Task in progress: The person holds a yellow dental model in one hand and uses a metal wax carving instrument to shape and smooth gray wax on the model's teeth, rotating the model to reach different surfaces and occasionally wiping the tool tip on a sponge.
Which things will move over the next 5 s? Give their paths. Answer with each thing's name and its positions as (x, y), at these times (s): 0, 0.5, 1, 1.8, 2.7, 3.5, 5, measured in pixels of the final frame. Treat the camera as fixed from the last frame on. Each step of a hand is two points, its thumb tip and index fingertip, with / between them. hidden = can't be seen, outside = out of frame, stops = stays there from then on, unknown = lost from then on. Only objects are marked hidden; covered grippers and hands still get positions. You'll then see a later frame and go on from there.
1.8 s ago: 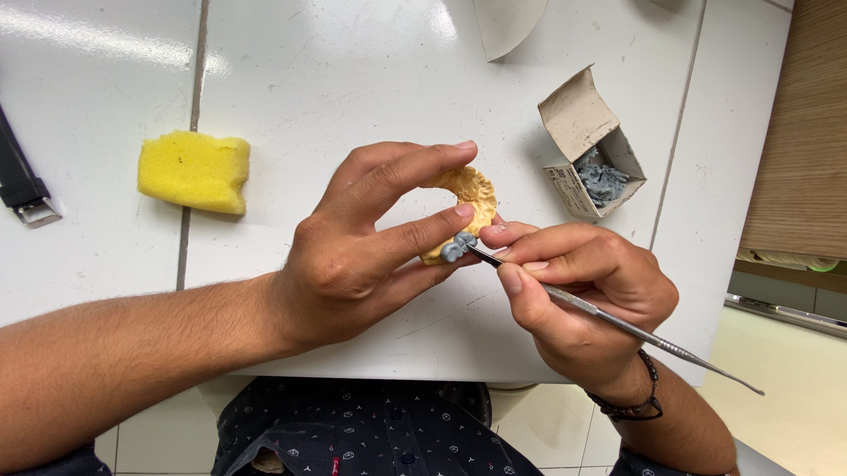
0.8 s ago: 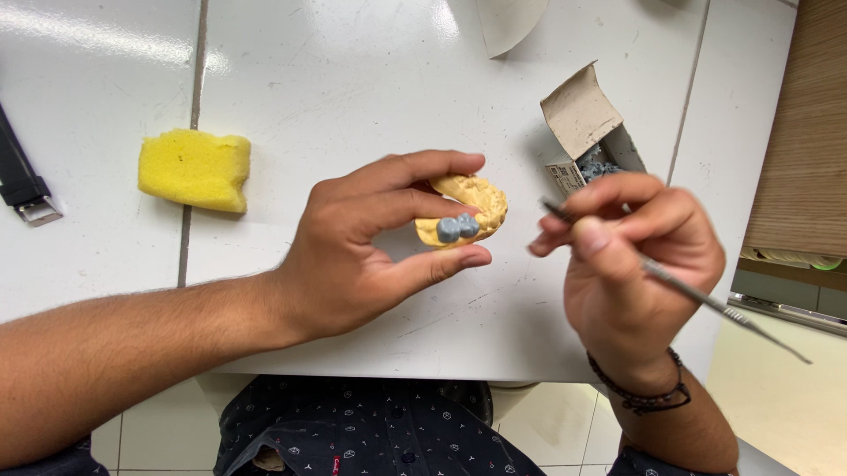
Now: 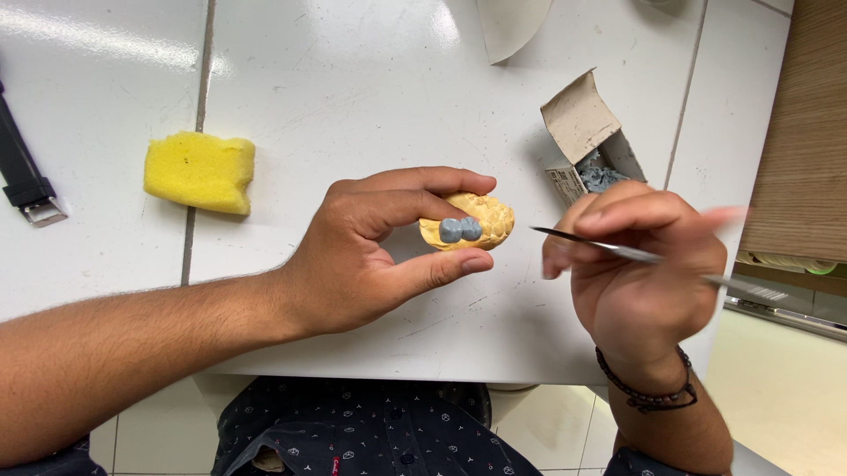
metal wax carving instrument: (658, 260) (625, 301) (607, 334) (605, 335) (607, 327) (697, 235) (614, 339)
left hand: (477, 272)/(472, 238) (478, 263)/(478, 209) (474, 265)/(479, 211) (473, 266)/(478, 211) (468, 265)/(473, 214) (476, 276)/(475, 247) (451, 258)/(465, 205)
right hand: (745, 229)/(595, 256) (517, 250)/(538, 237) (507, 261)/(531, 268) (502, 259)/(530, 269) (503, 262)/(526, 271) (693, 168)/(630, 125) (506, 273)/(545, 280)

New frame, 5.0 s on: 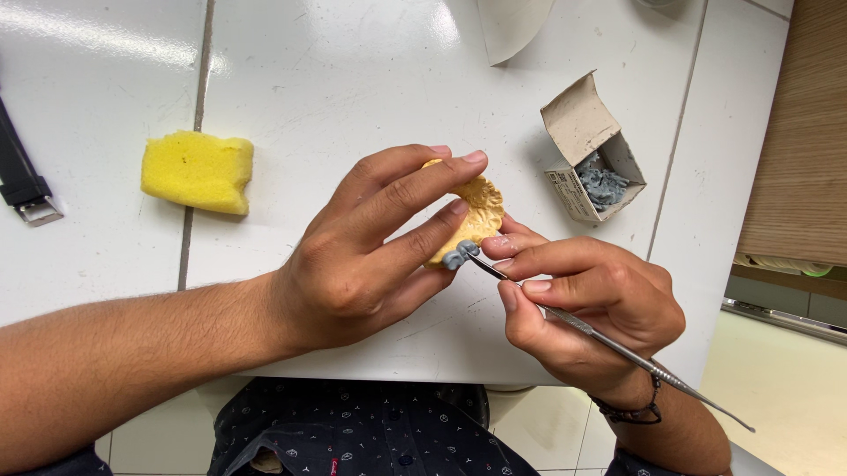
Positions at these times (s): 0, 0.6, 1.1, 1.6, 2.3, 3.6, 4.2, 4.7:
metal wax carving instrument: (610, 342) (607, 340) (612, 343) (608, 348) (608, 349) (604, 355) (601, 369) (608, 364)
right hand: (503, 275)/(542, 283) (500, 278)/(533, 289) (502, 279)/(534, 289) (503, 282)/(539, 289) (506, 289)/(538, 290) (508, 292)/(542, 294) (508, 304)/(541, 304) (520, 317)/(557, 307)

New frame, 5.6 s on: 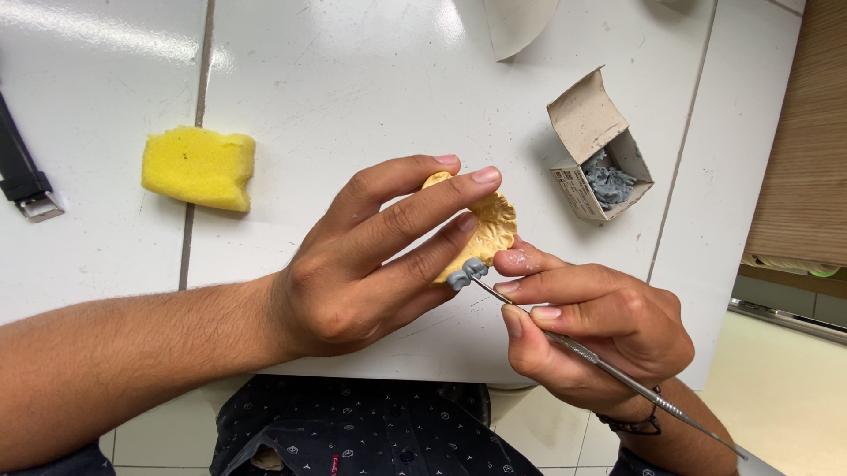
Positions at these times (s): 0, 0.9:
metal wax carving instrument: (609, 369) (688, 346)
right hand: (504, 312)/(547, 310) (623, 271)/(647, 262)

